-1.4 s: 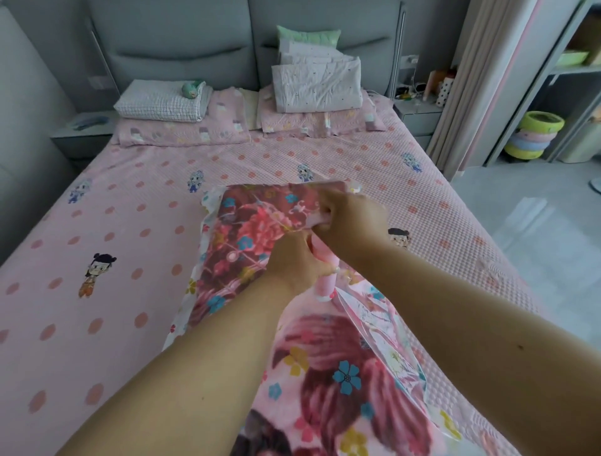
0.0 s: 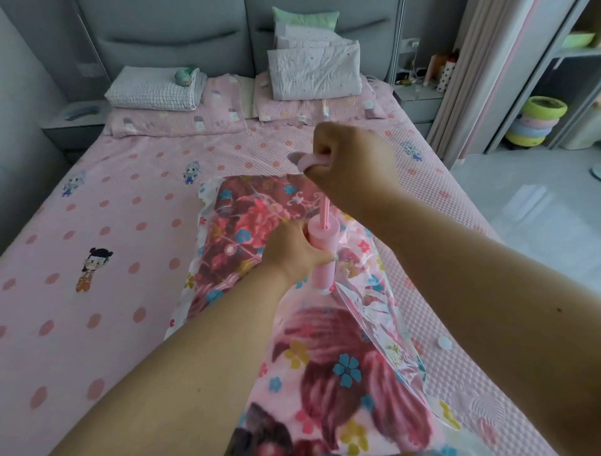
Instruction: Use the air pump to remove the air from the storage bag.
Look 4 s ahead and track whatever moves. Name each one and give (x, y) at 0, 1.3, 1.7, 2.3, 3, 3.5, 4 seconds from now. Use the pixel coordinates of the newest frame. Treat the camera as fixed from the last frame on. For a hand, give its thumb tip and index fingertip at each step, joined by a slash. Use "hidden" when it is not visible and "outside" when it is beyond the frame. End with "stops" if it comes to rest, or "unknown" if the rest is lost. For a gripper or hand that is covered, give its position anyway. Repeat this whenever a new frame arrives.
pink hand air pump: (323, 233) (322, 243) (324, 239) (326, 255) (343, 321) (344, 343) (349, 348)
left hand: (335, 258)/(326, 232) (344, 257)/(325, 233) (344, 247)/(330, 228) (316, 233)/(334, 238) (335, 288)/(354, 293) (335, 314)/(345, 338) (333, 312)/(350, 327)
right hand: (301, 150)/(329, 161) (301, 199)/(309, 208) (301, 188)/(306, 199) (306, 214)/(314, 225) (347, 301)/(353, 340) (386, 354)/(352, 345) (404, 363)/(387, 393)

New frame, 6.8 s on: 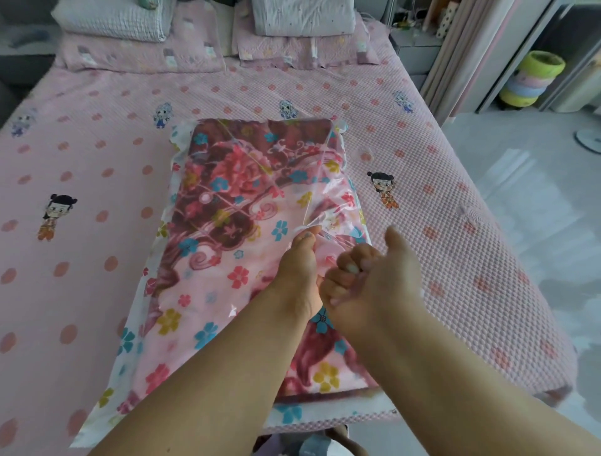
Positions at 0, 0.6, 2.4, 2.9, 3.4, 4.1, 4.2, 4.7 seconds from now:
pink hand air pump: (324, 263) (332, 265) (330, 275) (329, 271) (328, 267) (328, 266) (330, 267) (322, 254)
right hand: (391, 226)/(368, 267) (407, 230)/(391, 280) (401, 251)/(385, 294) unknown

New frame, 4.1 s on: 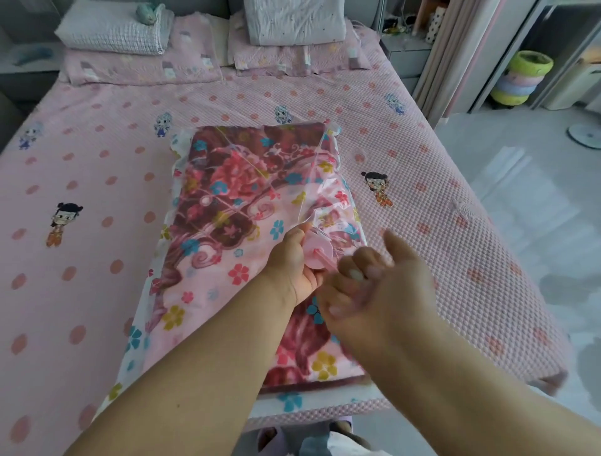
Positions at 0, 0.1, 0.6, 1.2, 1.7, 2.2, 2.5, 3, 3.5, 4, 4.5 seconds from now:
left hand: (310, 225)/(320, 233) (313, 224)/(322, 235) (315, 226)/(326, 245) (312, 224)/(322, 230) (309, 226)/(323, 236) (309, 226)/(318, 232) (311, 225)/(323, 236) (310, 226)/(318, 235) (312, 226)/(326, 243) (307, 225)/(315, 236) (311, 225)/(329, 240)
right hand: (373, 228)/(369, 271) (374, 233)/(372, 278) (356, 220)/(346, 245) (369, 224)/(365, 260) (347, 217)/(340, 240) (366, 229)/(368, 270) (355, 221)/(352, 251) (364, 230)/(362, 269) (352, 220)/(343, 243) (361, 234)/(362, 280) (354, 221)/(342, 247)

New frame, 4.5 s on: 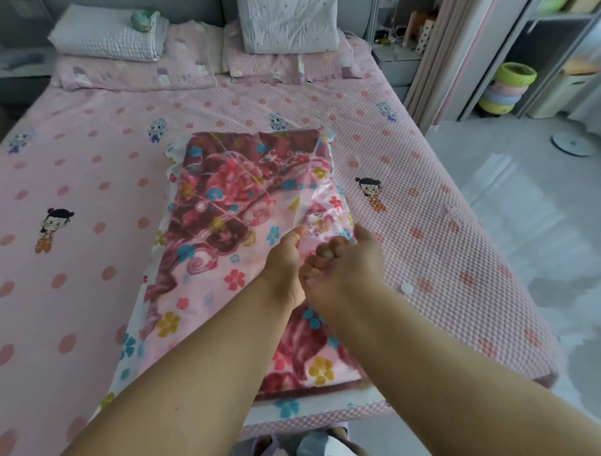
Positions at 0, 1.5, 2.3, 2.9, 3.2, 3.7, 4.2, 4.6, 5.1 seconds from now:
pink hand air pump: (309, 247) (305, 247) (306, 252) (309, 246) (314, 255) (306, 247) (311, 263) (310, 262) (308, 257)
left hand: (308, 229)/(325, 244) (304, 232)/(316, 249) (305, 231)/(319, 241) (308, 231)/(321, 244) (309, 231)/(320, 241) (304, 233)/(325, 245) (303, 233)/(314, 242) (303, 232)/(312, 242) (302, 236)/(323, 246)
right hand: (351, 225)/(340, 250) (346, 222)/(338, 251) (348, 225)/(345, 258) (354, 220)/(344, 245) (367, 230)/(359, 265) (345, 223)/(335, 245) (365, 243)/(365, 292) (362, 243)/(359, 287) (356, 236)/(347, 272)

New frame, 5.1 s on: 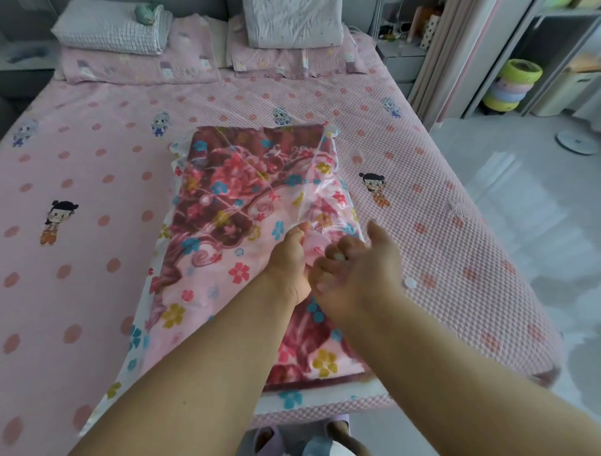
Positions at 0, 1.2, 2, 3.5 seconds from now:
pink hand air pump: (316, 246) (303, 244) (305, 221) (307, 208)
left hand: (308, 227)/(329, 237) (305, 224)/(322, 234) (303, 211)/(315, 219) (284, 181)/(323, 209)
right hand: (365, 225)/(356, 260) (313, 229)/(295, 235) (321, 187)/(311, 220) (315, 161)/(316, 184)

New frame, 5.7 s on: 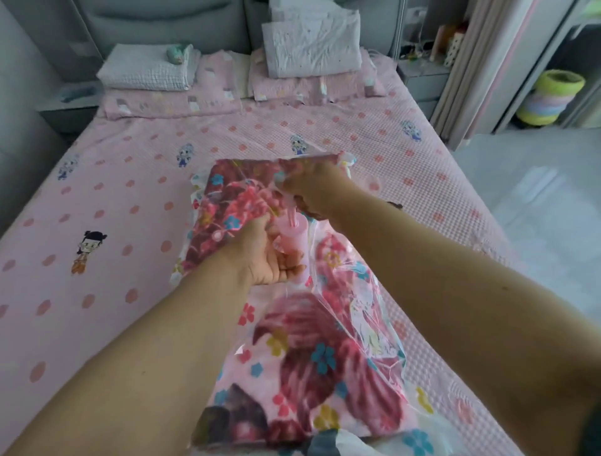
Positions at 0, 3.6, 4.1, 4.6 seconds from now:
pink hand air pump: (293, 237) (288, 238) (285, 225) (286, 230)
left hand: (279, 220)/(300, 235) (307, 244)/(297, 223) (306, 241)/(293, 217) (306, 243)/(294, 224)
right hand: (280, 187)/(289, 194) (276, 201)/(273, 186) unknown

